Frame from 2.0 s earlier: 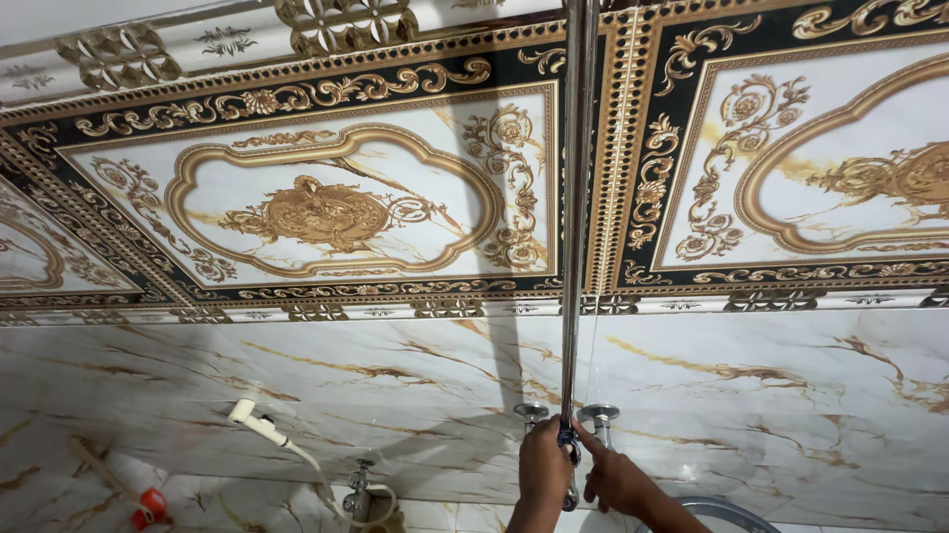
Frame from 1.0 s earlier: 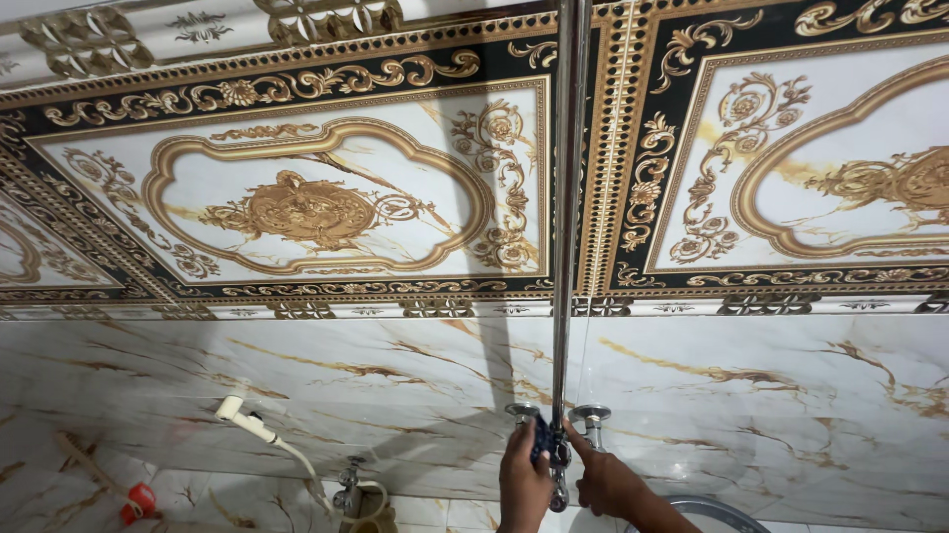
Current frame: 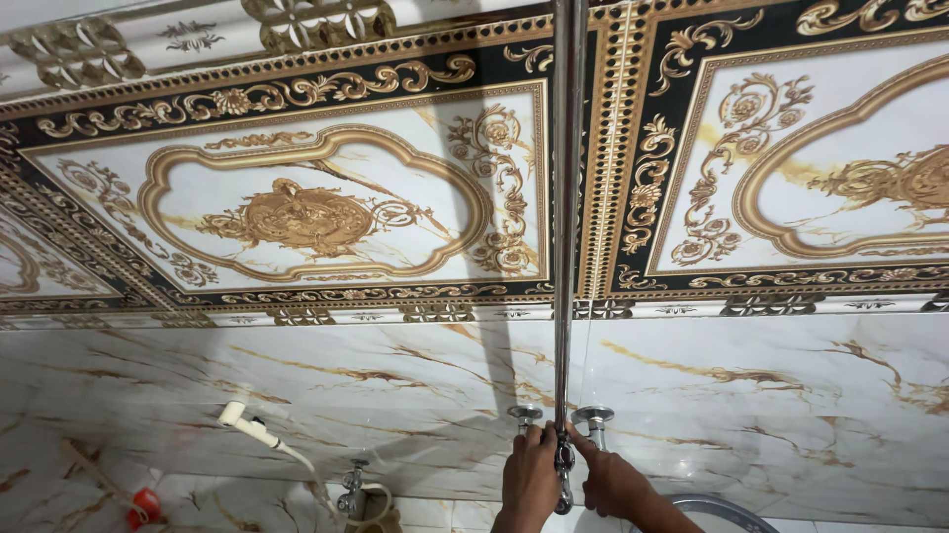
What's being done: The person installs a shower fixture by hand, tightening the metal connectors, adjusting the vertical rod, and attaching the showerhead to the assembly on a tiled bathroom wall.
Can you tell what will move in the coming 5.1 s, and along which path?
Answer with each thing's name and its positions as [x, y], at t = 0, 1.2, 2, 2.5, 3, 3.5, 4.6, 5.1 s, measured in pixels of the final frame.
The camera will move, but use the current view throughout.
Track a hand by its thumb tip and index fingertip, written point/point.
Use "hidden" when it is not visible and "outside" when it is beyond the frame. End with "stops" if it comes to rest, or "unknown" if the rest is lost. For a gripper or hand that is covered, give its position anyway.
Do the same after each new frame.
dark blue cloth: [560, 452] hidden hidden [566, 466] [582, 452] [572, 461] [578, 472] [592, 483]
left hand: [550, 464]/[549, 427] [552, 453]/[549, 420] [556, 470]/[552, 438] [571, 483]/[554, 441] [582, 492]/[579, 449] [559, 476]/[558, 430] [559, 478]/[556, 438] [562, 477]/[559, 441]
right hand: [593, 491]/[572, 422] [597, 495]/[577, 420] [595, 493]/[580, 419] [581, 456]/[576, 467] [590, 428]/[581, 428] [571, 421]/[565, 428] [571, 421]/[572, 430] [573, 432]/[569, 421]

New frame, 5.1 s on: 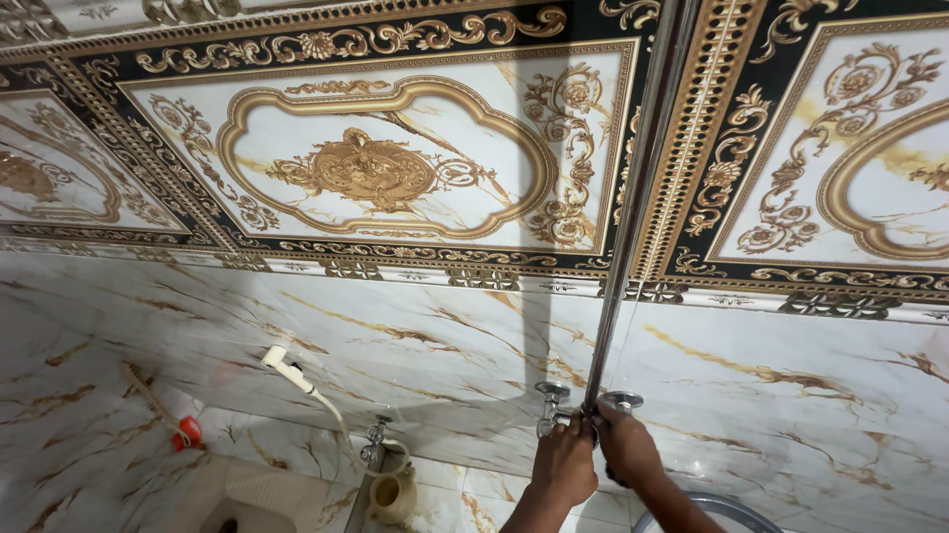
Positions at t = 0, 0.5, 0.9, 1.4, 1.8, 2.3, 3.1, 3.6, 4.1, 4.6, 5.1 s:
dark blue cloth: [612, 471] [610, 476] [614, 472] [619, 466] [616, 462] [618, 474] [605, 450] [599, 466] [593, 482] [602, 484] [607, 471]
right hand: [599, 419]/[595, 408] [598, 422]/[598, 401] [597, 416]/[596, 404] [596, 411]/[596, 399] [595, 410]/[596, 400] [597, 419]/[595, 393] [597, 400]/[599, 391] [601, 426]/[600, 424] [592, 432]/[591, 418] [599, 436]/[594, 419] [604, 424]/[598, 404]

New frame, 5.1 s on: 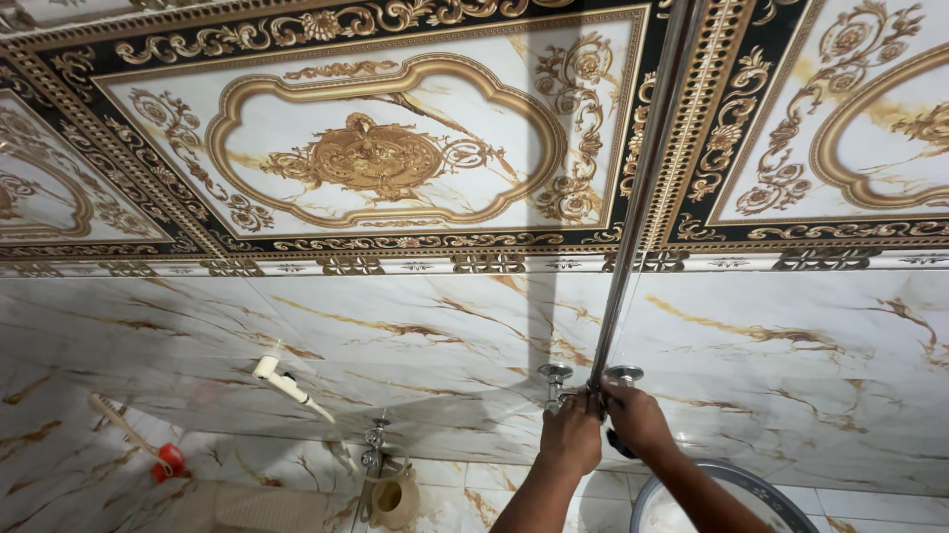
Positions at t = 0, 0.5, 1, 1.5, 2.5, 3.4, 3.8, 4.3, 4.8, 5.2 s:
dark blue cloth: [618, 443] [625, 441] [620, 436] [617, 438] [617, 440] [638, 433] [627, 450] [613, 441] [606, 428] [578, 405]
left hand: [591, 432]/[592, 400] [593, 435]/[595, 404] [594, 433]/[592, 402] [591, 435]/[590, 402] [591, 440]/[591, 407] [588, 442]/[592, 408] [591, 442]/[593, 412] [592, 446]/[592, 403] [608, 442]/[594, 392] [580, 414]/[577, 398]
right hand: [611, 398]/[603, 380] [615, 395]/[605, 381] [609, 393]/[608, 384] [607, 395]/[610, 384] [604, 401]/[605, 394] [615, 396]/[619, 389] [603, 406]/[604, 403] [608, 407]/[610, 400] [615, 403]/[595, 407] [610, 422]/[601, 410]

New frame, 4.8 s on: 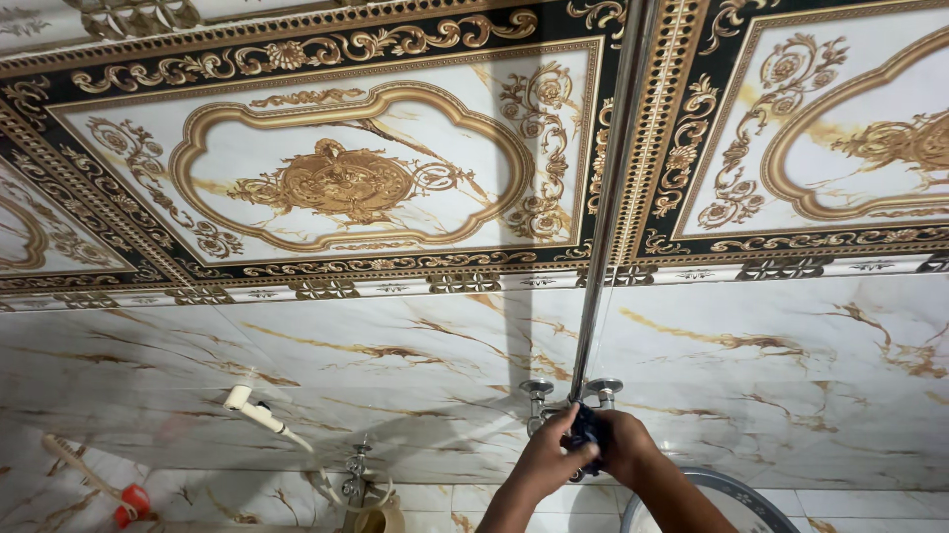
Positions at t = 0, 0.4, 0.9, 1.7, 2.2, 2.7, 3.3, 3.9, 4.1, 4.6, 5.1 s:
dark blue cloth: [589, 437] [561, 415] [569, 403] [570, 399] [556, 397] [565, 408] [562, 406] [565, 420] [567, 419] [603, 424] [589, 400]
left hand: [591, 451]/[576, 402] [563, 424]/[559, 408] [568, 403]/[567, 400] [578, 409]/[569, 384] [561, 401]/[554, 387] [567, 401]/[561, 393] [561, 396]/[551, 397] [566, 412]/[562, 406] [569, 413]/[568, 412] [584, 424]/[588, 411] [574, 438]/[577, 408]
right hand: [597, 411]/[578, 417] [593, 430]/[584, 419] [587, 460]/[591, 397] [589, 458]/[591, 396] [590, 461]/[587, 395] [601, 464]/[588, 401] [607, 463]/[586, 399] [593, 443]/[603, 405] [602, 437]/[619, 417] [611, 419]/[603, 413] [587, 390]/[585, 401]

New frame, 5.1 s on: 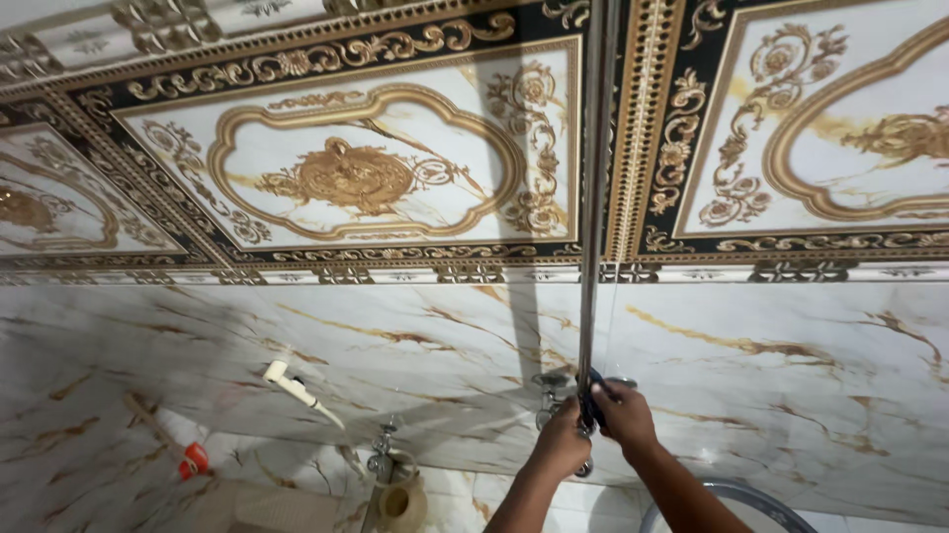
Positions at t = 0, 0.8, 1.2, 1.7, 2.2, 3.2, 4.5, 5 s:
left hand: [577, 434]/[583, 404] [575, 440]/[574, 389] [575, 435]/[573, 386] [575, 439]/[575, 387] [575, 444]/[571, 391] stops

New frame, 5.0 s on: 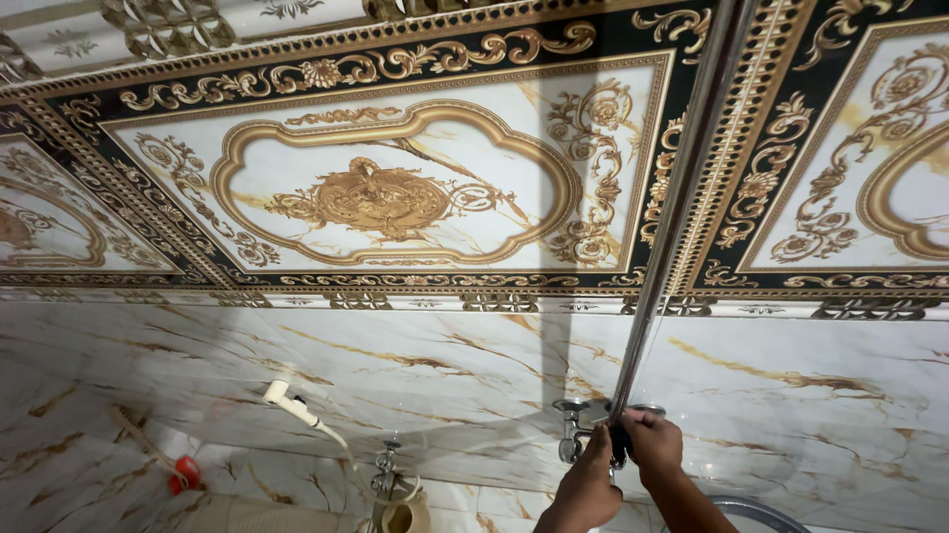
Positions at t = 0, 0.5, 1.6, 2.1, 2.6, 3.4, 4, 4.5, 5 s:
dark blue cloth: [620, 440] [612, 461] [592, 426] [614, 475] [617, 456] [642, 479] [630, 473] [622, 491] [570, 402]
left hand: [607, 488]/[598, 425] [601, 473]/[596, 423] [608, 437]/[587, 407] [594, 470]/[601, 439] [580, 483]/[578, 458] [631, 502]/[639, 498] [623, 489]/[627, 440] [623, 512]/[620, 495] [574, 417]/[565, 421]
right hand: [624, 414]/[619, 416] [607, 450]/[608, 455] [644, 462]/[638, 448] [636, 453]/[621, 462] [655, 429]/[641, 442] [657, 451]/[644, 463] [645, 479]/[638, 481] [649, 478]/[630, 475] [644, 436]/[630, 415]

